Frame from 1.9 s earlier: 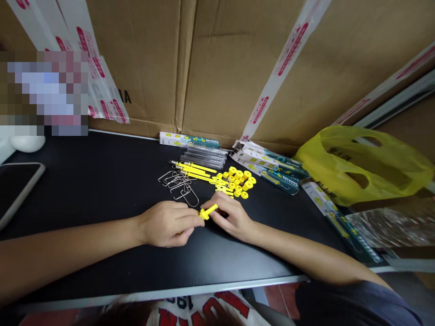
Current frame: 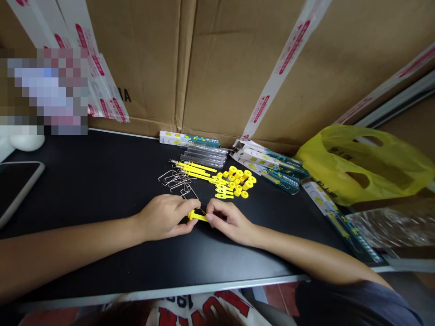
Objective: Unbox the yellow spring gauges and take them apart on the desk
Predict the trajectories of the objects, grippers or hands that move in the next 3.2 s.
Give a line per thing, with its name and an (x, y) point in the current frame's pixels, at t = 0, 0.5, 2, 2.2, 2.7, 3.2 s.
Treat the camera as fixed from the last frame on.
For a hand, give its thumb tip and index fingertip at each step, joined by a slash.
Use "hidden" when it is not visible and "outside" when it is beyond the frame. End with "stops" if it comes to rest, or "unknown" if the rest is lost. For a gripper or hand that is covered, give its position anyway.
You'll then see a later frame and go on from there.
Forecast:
yellow spring gauge rod: (198, 216) (203, 224) (200, 211) (199, 214) (194, 220) (197, 223)
metal wire hook: (205, 213) hidden (206, 220) (205, 223) (200, 228) (202, 234)
left hand: (193, 217)/(196, 209) (198, 223)/(192, 220) (200, 230)/(192, 212) (200, 237)/(189, 215) (201, 243)/(185, 219) (201, 241)/(188, 222)
right hand: (205, 217)/(212, 222) (207, 209)/(196, 205) (210, 211)/(212, 210) (207, 212)/(212, 210) (201, 225)/(207, 216) (202, 218)/(208, 223)

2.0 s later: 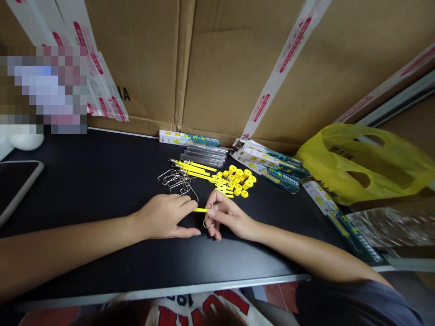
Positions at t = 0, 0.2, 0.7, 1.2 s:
yellow spring gauge rod: (200, 210) (199, 213) (193, 219) (196, 222)
metal wire hook: (206, 219) (205, 222) (200, 228) (202, 233)
left hand: (199, 229)/(192, 212) (200, 236)/(189, 214) (200, 243)/(185, 218) (201, 240)/(187, 221)
right hand: (209, 211)/(211, 209) (207, 211)/(212, 209) (201, 224)/(206, 215) (201, 217)/(207, 222)

